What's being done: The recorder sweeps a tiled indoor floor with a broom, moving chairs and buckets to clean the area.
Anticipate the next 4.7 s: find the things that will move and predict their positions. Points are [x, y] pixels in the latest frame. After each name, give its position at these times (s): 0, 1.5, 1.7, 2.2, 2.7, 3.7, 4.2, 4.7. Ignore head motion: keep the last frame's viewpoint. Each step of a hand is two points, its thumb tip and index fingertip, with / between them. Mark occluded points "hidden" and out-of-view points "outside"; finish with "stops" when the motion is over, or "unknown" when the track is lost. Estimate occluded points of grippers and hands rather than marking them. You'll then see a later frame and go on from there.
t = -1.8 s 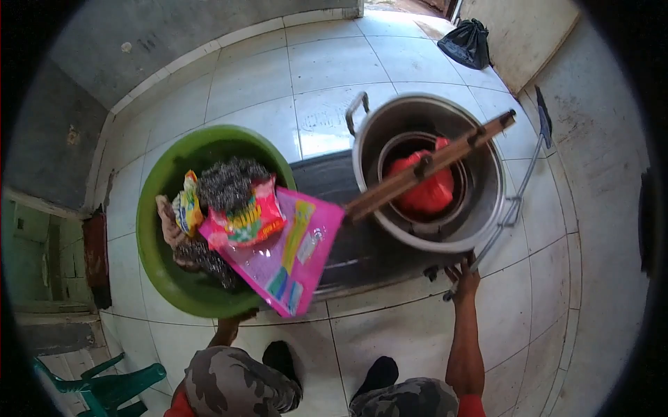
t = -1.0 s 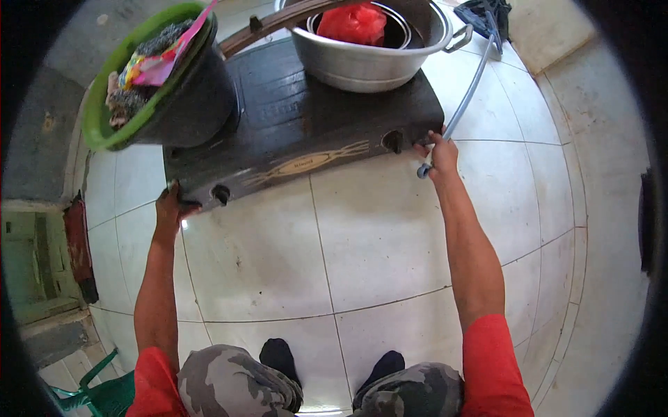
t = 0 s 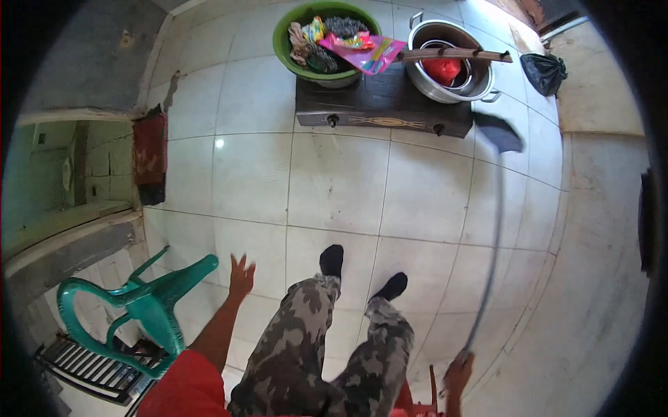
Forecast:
broom with grey handle and black bristles: [498, 235] [301, 293] [312, 292] outside [298, 377] [266, 413] [282, 407] [315, 390]
left hand: [257, 264]/[248, 253] [179, 263]/[174, 232] [179, 250]/[180, 217] [145, 215]/[148, 190] [149, 238]/[150, 200] [217, 324]/[227, 293] [236, 320]/[252, 296] [275, 371]/[308, 367]
right hand: [461, 354]/[463, 350] [301, 386]/[311, 369] [302, 360]/[312, 347] outside [262, 409]/[273, 404] outside outside [279, 411]/[284, 407]

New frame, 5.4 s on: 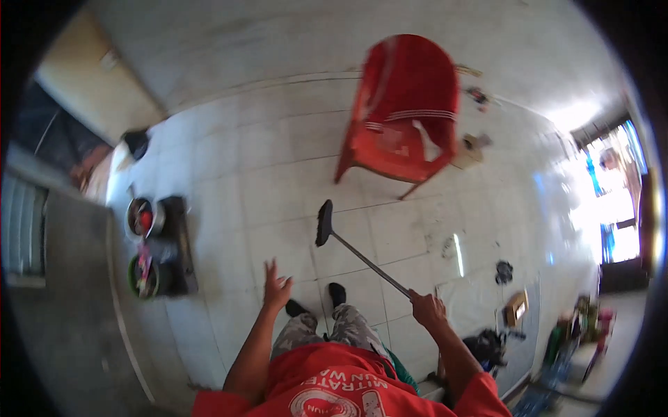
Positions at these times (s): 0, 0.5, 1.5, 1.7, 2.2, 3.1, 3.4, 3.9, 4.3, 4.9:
broom with grey handle and black bristles: [365, 261] [303, 265] [185, 154] [174, 163] [159, 165] [150, 187] [144, 194] [138, 200] [134, 204] [139, 202]
black gas stove loaded with a basin and pots: [172, 247] [172, 247] [172, 247] [172, 247] [163, 251] [151, 261] [139, 264] [131, 268] [127, 271] [124, 275]
left hand: [291, 279]/[273, 258] [257, 303]/[232, 300] [203, 308]/[205, 323] [200, 298]/[207, 309] [196, 286]/[198, 285] [179, 306]/[181, 308] [160, 307]/[163, 309] [149, 310]/[152, 309] [144, 314]/[149, 311] [142, 311]/[146, 317]
right hand: [416, 302]/[413, 293] [364, 291]/[363, 282] [208, 192]/[210, 189] [197, 194]/[196, 189] [189, 193]/[191, 189] [161, 213]/[160, 205] [151, 216]/[151, 209] [142, 222]/[141, 216] [134, 224]/[135, 218] [141, 219]/[142, 213]

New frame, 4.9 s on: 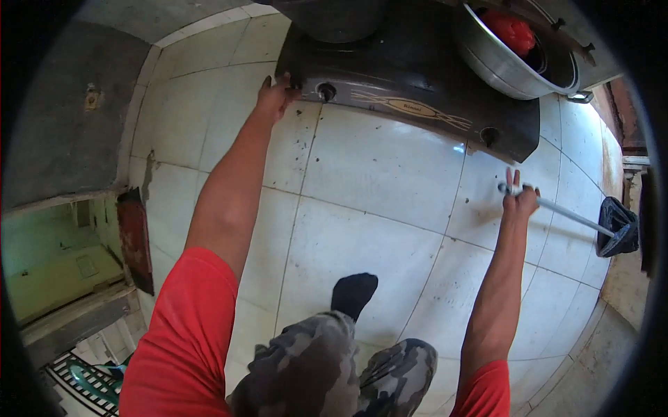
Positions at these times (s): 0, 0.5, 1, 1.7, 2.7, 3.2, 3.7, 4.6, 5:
broom with grey handle and black bristles: [567, 214] [547, 402] [205, 304] outside outside outside [161, 351] outside outside
black gas stove loaded with a basin and pots: [409, 71] [422, 62] stops
left hand: [292, 76]/[282, 78] [194, 382]/[187, 360] [129, 306]/[130, 282] [105, 294]/[103, 269] [92, 279]/[91, 246] [69, 278]/[65, 236] [94, 280]/[92, 246] [71, 259]/[69, 218] [120, 368]/[108, 312]
right hand: [533, 185]/[541, 187] outside outside/[260, 409] outside outside outside outside outside outside

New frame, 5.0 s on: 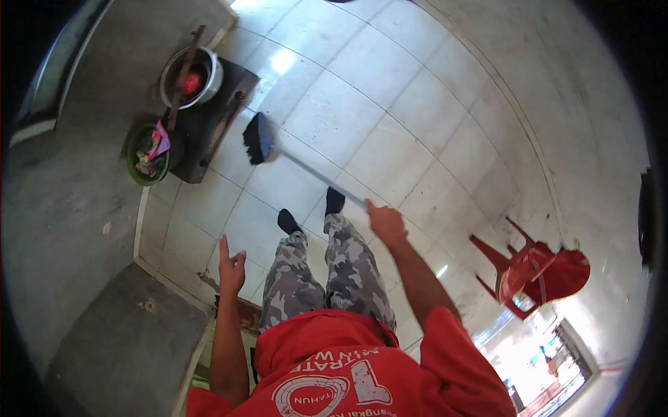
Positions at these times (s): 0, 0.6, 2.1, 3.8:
broom with grey handle and black bristles: [316, 175] [445, 224] [421, 264] [356, 151]
left hand: [241, 255]/[222, 239] [229, 255]/[207, 238] [421, 290]/[429, 284] [355, 154]/[366, 136]
right hand: [375, 215]/[375, 207] [474, 300]/[475, 282] [437, 331]/[434, 317] [359, 191]/[357, 175]

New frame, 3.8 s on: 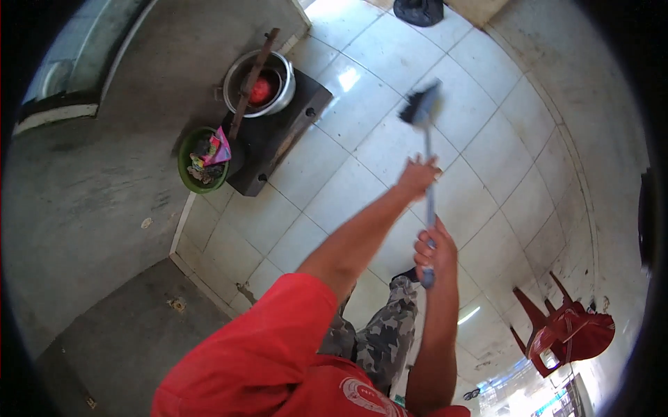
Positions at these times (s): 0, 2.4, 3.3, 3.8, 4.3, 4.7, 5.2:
broom with grey handle and black bristles: [430, 188] [398, 111] [444, 180] [538, 258] [500, 197] [560, 233] [517, 182]
left hand: [427, 189]/[439, 174] [410, 145]/[403, 142] [413, 182]/[428, 155] [296, 161]/[290, 148] [295, 172]/[287, 164] [322, 235]/[315, 225] [344, 208]/[330, 186]
right hand: [429, 229]/[428, 213] [430, 165]/[418, 158] [434, 217]/[429, 215] [521, 276]/[520, 272] [508, 241]/[501, 233] [555, 279]/[552, 270] [529, 209]/[521, 204]

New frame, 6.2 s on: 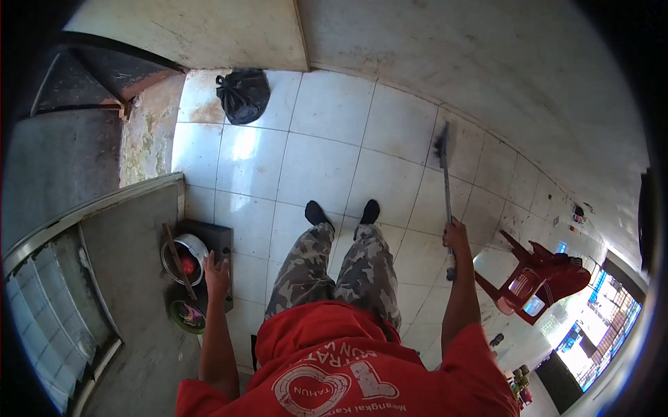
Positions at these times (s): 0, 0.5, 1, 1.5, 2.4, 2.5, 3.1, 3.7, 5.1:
broom with grey handle and black bristles: [447, 193] [352, 136] [499, 181] [372, 115] [460, 185] [467, 187] [461, 194] [489, 199] [460, 185]
left hand: [225, 262]/[212, 252] [244, 281]/[238, 275] [258, 270]/[251, 258] [291, 248]/[272, 234] [222, 193]/[216, 178] [218, 197]/[211, 181] unknown
right hand: [446, 224]/[443, 225] [380, 163]/[380, 167] [499, 204]/[494, 211] [397, 150]/[393, 139] [472, 201]/[471, 204] [471, 197]/[469, 201] [454, 230]/[452, 231] [476, 226]/[478, 225] [521, 296]/[527, 297]

